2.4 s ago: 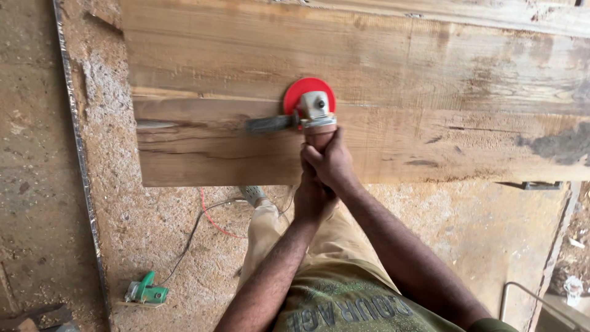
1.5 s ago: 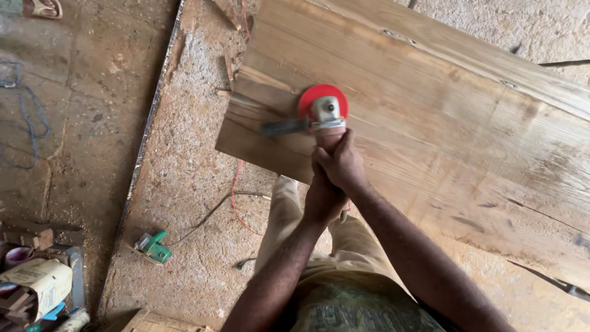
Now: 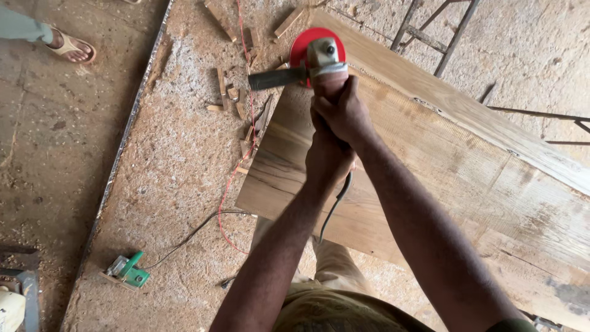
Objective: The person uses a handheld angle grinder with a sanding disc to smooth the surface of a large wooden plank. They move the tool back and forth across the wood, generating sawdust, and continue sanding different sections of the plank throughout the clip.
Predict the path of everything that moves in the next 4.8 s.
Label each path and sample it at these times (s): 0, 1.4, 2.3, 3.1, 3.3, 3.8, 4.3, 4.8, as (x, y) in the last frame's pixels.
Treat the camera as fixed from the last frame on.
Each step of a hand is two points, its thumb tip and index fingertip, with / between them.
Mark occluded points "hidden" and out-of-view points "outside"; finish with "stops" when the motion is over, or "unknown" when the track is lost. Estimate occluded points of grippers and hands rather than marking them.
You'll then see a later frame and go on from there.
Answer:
angle grinder with red sanding disc: (325, 66) (318, 116) (404, 124) (431, 138) (372, 111) (322, 92) (379, 116) (442, 143)
left hand: (359, 136)/(336, 129) (362, 178)/(324, 154) (414, 190)/(385, 148) (417, 203)/(395, 161) (366, 185)/(366, 153) (332, 167)/(340, 141) (386, 185)/(381, 149) (420, 203)/(406, 158)
right hand: (317, 100)/(343, 83) (317, 153)/(339, 124) (384, 149)/(407, 140) (412, 155)/(431, 150) (356, 136)/(380, 130) (307, 125)/(335, 113) (359, 144)/(385, 135) (417, 160)/(437, 158)

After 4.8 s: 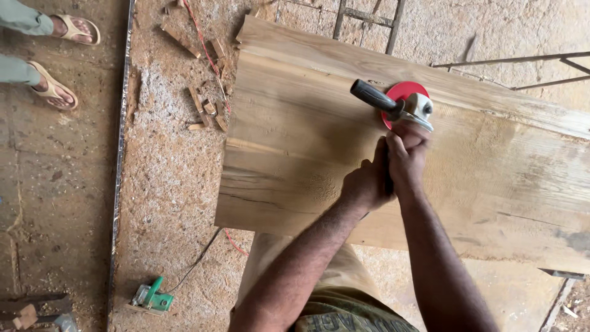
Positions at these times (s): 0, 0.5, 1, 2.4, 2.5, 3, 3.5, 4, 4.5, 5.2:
angle grinder with red sanding disc: (412, 114) (300, 63) (364, 83) (400, 119) (380, 111) (233, 139) (245, 179) (231, 156) (173, 216) (237, 209)
left hand: (400, 178)/(379, 135) (328, 140)/(294, 115) (371, 162)/(340, 135) (394, 181)/(364, 150) (378, 175)/(347, 146) (285, 192)/(251, 178) (294, 226)/(259, 212) (277, 210)/(236, 193) (229, 248)/(195, 245) (287, 257)/(264, 244)
right hand: (393, 136)/(414, 131) (288, 93)/(315, 83) (347, 110)/(372, 101) (382, 138)/(406, 129) (367, 137)/(387, 129) (240, 173)/(258, 146) (252, 214)/(268, 178) (239, 184)/(257, 152) (191, 244)/(197, 205) (243, 242)/(262, 205)

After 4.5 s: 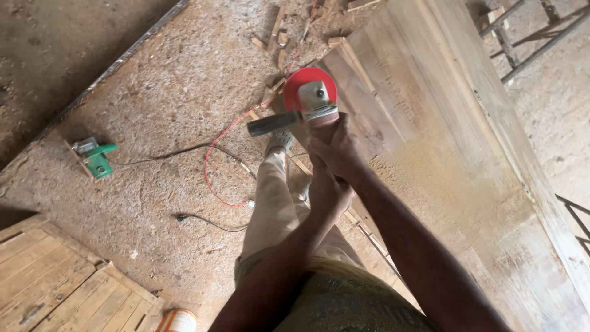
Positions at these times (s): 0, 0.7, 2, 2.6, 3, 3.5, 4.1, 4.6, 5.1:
angle grinder with red sanding disc: (316, 106) (366, 144) (421, 87) (394, 86) (324, 125) (350, 135) (290, 121) (306, 123) (317, 130)
left hand: (351, 171)/(314, 145) (383, 213)/(362, 189) (430, 161)/(404, 121) (419, 160)/(385, 131) (371, 178)/(335, 162) (376, 194)/(339, 170) (332, 176)/(292, 161) (334, 178)/(299, 156) (343, 190)/(308, 161)
right hand: (312, 142)/(336, 114) (351, 175)/(383, 157) (399, 121)/(424, 109) (381, 124)/(410, 103) (325, 160)/(344, 129) (337, 167)/(361, 143) (295, 153)/(312, 124) (304, 158)/(326, 133) (310, 162)/(335, 139)

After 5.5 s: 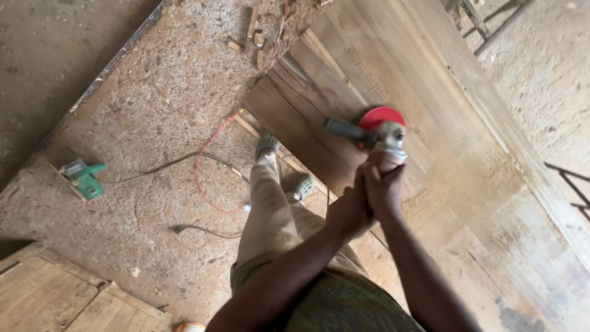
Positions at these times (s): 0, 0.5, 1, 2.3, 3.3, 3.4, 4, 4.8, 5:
angle grinder with red sanding disc: (387, 145) (287, 127) (389, 127) (428, 170) (451, 156) (470, 178) (420, 102) (496, 188) (480, 191)
left hand: (379, 207)/(356, 170) (333, 187)/(299, 162) (389, 190)/(370, 156) (411, 222)/(402, 181) (428, 208)/(418, 180) (438, 222)/(429, 193) (411, 167)/(427, 138) (473, 228)/(481, 187) (453, 233)/(459, 189)
right hand: (367, 165)/(386, 156) (286, 160)/(313, 132) (370, 153)/(395, 142) (406, 184)/(417, 186) (430, 167)/(443, 170) (446, 187)/(468, 190) (392, 129)/(410, 123) (467, 192)/(477, 200) (452, 194)/(462, 200)

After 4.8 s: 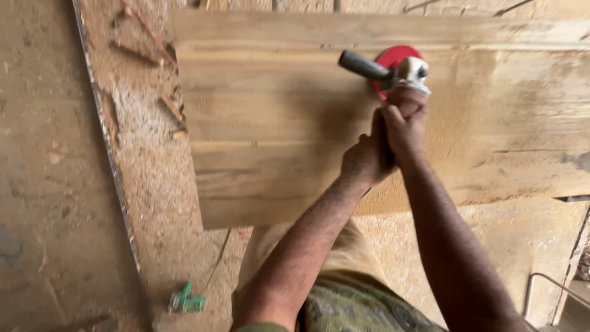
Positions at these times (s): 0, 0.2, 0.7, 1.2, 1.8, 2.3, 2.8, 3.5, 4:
angle grinder with red sanding disc: (407, 81) (387, 101) (207, 100) (182, 163) (208, 152) (334, 145) (343, 147) (276, 124) (363, 119)
left hand: (403, 149)/(375, 103) (382, 172)/(355, 125) (260, 161)/(215, 141) (248, 201)/(204, 192) (265, 202)/(222, 189) (353, 207)/(325, 180) (355, 212)/(335, 188) (314, 184)/(297, 157) (378, 184)/(342, 153)
right hand: (388, 106)/(416, 97) (368, 126)/(393, 115) (212, 138)/(238, 111) (196, 197)/(209, 157) (215, 188)/(235, 158) (324, 177)/(347, 160) (329, 175)/(352, 157) (272, 158)/(297, 129) (349, 148)/(374, 136)

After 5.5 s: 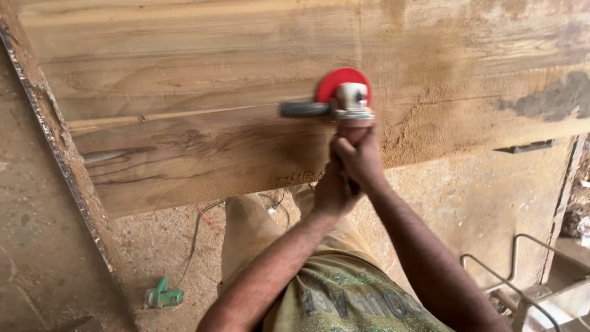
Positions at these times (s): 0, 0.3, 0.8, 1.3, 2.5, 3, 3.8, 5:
angle grinder with red sanding disc: (351, 108) (357, 115) (182, 121) (326, 105) (192, 128) (310, 110) (332, 86) (261, 46)
left hand: (372, 174)/(338, 145) (368, 183)/(335, 147) (250, 162)/(209, 151) (350, 176)/(312, 147) (248, 178)/(233, 159) (321, 185)/(287, 149) (359, 150)/(319, 120) (315, 115)/(288, 79)
right hand: (340, 140)/(364, 124) (343, 144)/(364, 129) (194, 158)/(215, 121) (315, 139)/(343, 120) (197, 167)/(227, 124) (295, 138)/(320, 125) (323, 118)/(347, 100) (262, 89)/(290, 58)

